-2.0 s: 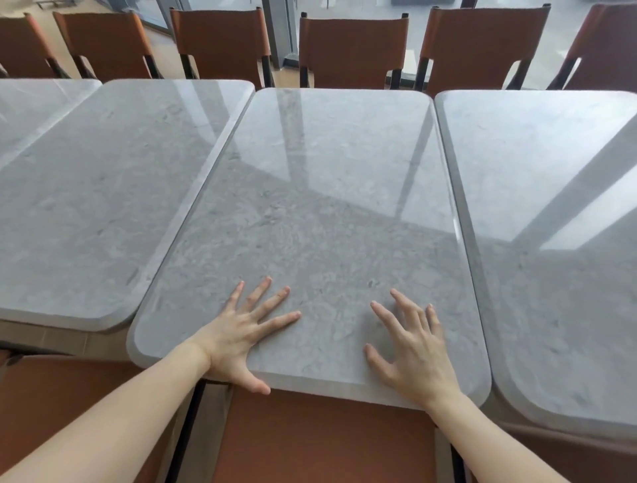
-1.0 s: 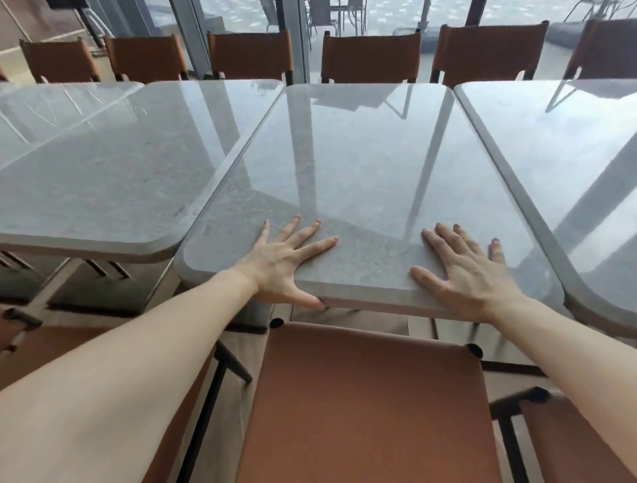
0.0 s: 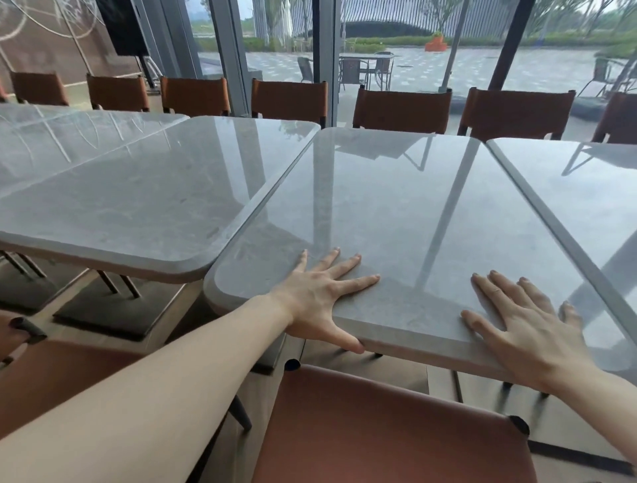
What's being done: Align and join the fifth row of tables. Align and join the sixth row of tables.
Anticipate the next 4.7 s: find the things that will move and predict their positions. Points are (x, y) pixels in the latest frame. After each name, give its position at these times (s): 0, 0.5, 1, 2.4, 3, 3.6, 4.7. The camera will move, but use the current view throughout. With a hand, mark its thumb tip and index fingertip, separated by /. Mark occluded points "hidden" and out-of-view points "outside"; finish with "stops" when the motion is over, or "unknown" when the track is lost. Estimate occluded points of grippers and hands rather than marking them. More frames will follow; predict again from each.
gray marble-top table: (408, 224) (408, 218) (412, 222) (418, 219) (428, 216) (441, 199) (386, 233)
left hand: (362, 347)/(379, 271) (362, 342)/(379, 268) (362, 336)/(381, 265) (366, 321)/(379, 254) (368, 321)/(378, 255) (398, 311)/(375, 260) unknown
right hand: (471, 311)/(478, 272) (469, 304)/(478, 267) (468, 300)/(476, 265) (465, 282)/(473, 254) stops

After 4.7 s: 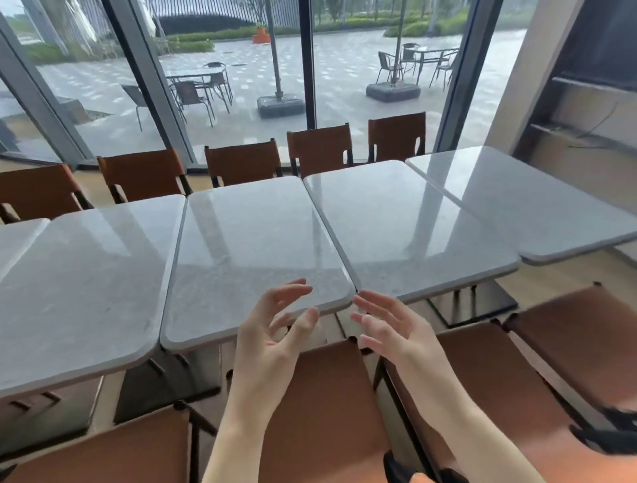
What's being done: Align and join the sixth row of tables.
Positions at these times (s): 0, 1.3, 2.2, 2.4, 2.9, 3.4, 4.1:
left hand: (317, 311)/(317, 291) outside unknown
right hand: (362, 320)/(356, 292) outside unknown

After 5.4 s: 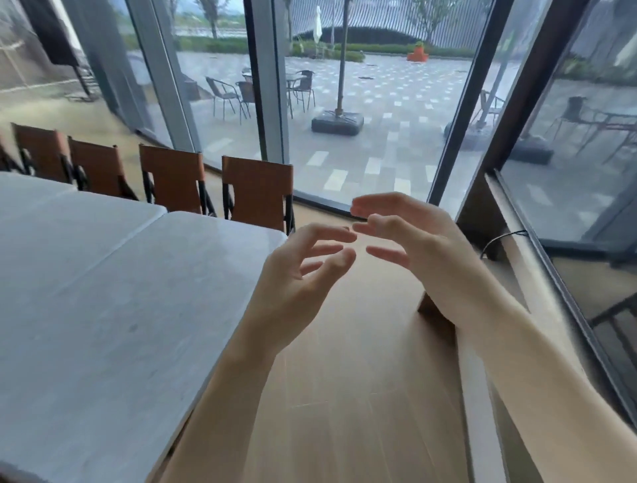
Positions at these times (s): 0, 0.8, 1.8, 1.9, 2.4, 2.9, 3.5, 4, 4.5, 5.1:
left hand: (352, 247)/(357, 231) (283, 133)/(277, 125) (323, 78)/(322, 75) (323, 74)/(322, 71) (304, 69)/(302, 67) (261, 67)/(259, 64) (251, 60)/(247, 57) (237, 59)/(234, 54) (202, 60)/(199, 55) (166, 67)/(162, 63)
right hand: (369, 214)/(355, 200) (303, 127)/(293, 121) (330, 77)/(326, 72) (329, 73)/(324, 68) (303, 66)/(298, 61) (260, 64)/(256, 61) (244, 58)/(240, 54) (233, 55)/(230, 51) (196, 57)/(194, 54) (160, 65)/(159, 62)

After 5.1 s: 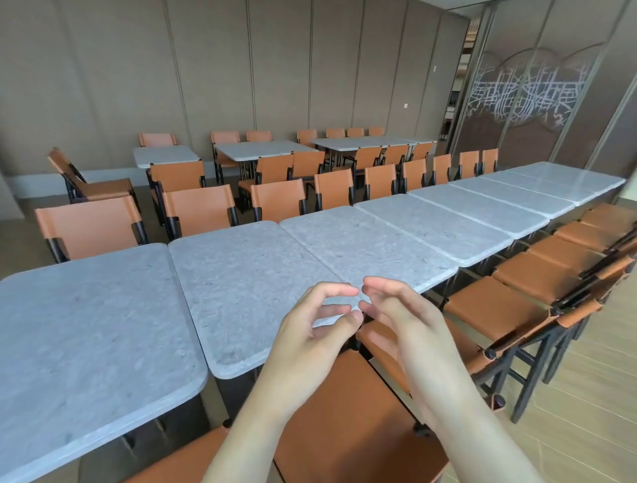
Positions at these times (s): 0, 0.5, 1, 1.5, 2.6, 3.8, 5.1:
gray marble-top table: (254, 284) (254, 284) (254, 284) (254, 284) (265, 283) (276, 288) (277, 287)
left hand: (359, 308)/(366, 293) (383, 291)/(389, 279) (431, 298)/(434, 291) (360, 320)/(359, 320) (284, 328)/(285, 332) (291, 338)/(291, 342) (341, 306)/(341, 301)
right hand: (375, 296)/(361, 282) (400, 281)/(388, 270) (436, 290)/(427, 284) (380, 307)/(375, 308) (335, 302)/(328, 312) (344, 311)/(340, 316) (374, 302)/(365, 299)

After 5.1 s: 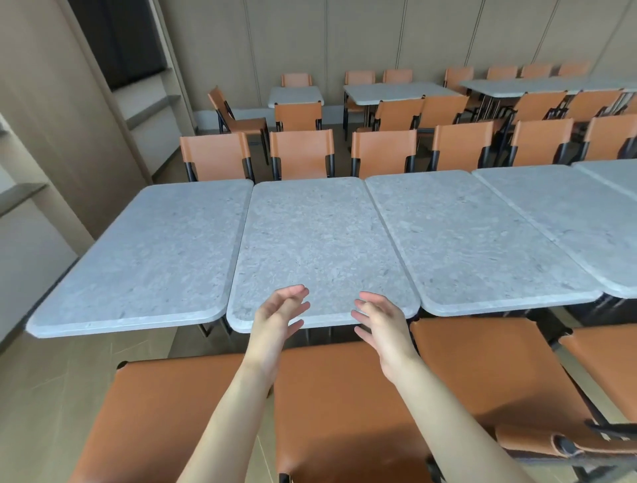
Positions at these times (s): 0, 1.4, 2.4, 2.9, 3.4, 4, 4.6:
left hand: (300, 294)/(307, 289) outside unknown
right hand: (363, 304)/(357, 296) outside outside outside outside outside outside

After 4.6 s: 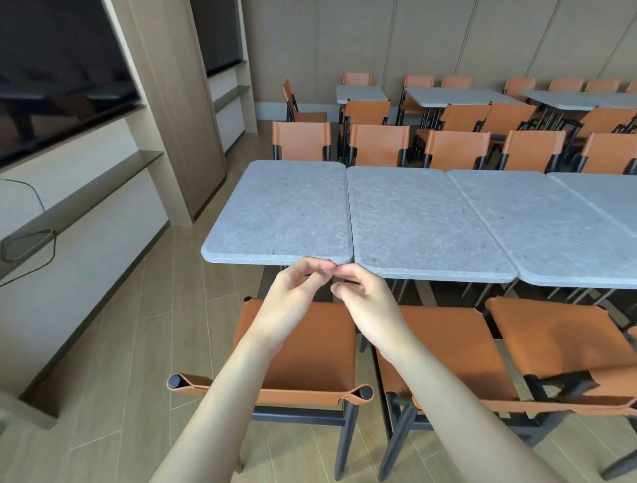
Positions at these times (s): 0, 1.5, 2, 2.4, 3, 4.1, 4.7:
left hand: (327, 269)/(337, 269) (276, 257)/(278, 245) (264, 269)/(270, 239) (252, 269)/(268, 242) (249, 264)/(268, 239) stops
right hand: (335, 287)/(325, 271) (294, 256)/(296, 245) (310, 281)/(309, 250) (323, 266)/(314, 246) (319, 273)/(311, 246) (318, 267)/(310, 241) (319, 266)/(311, 242)

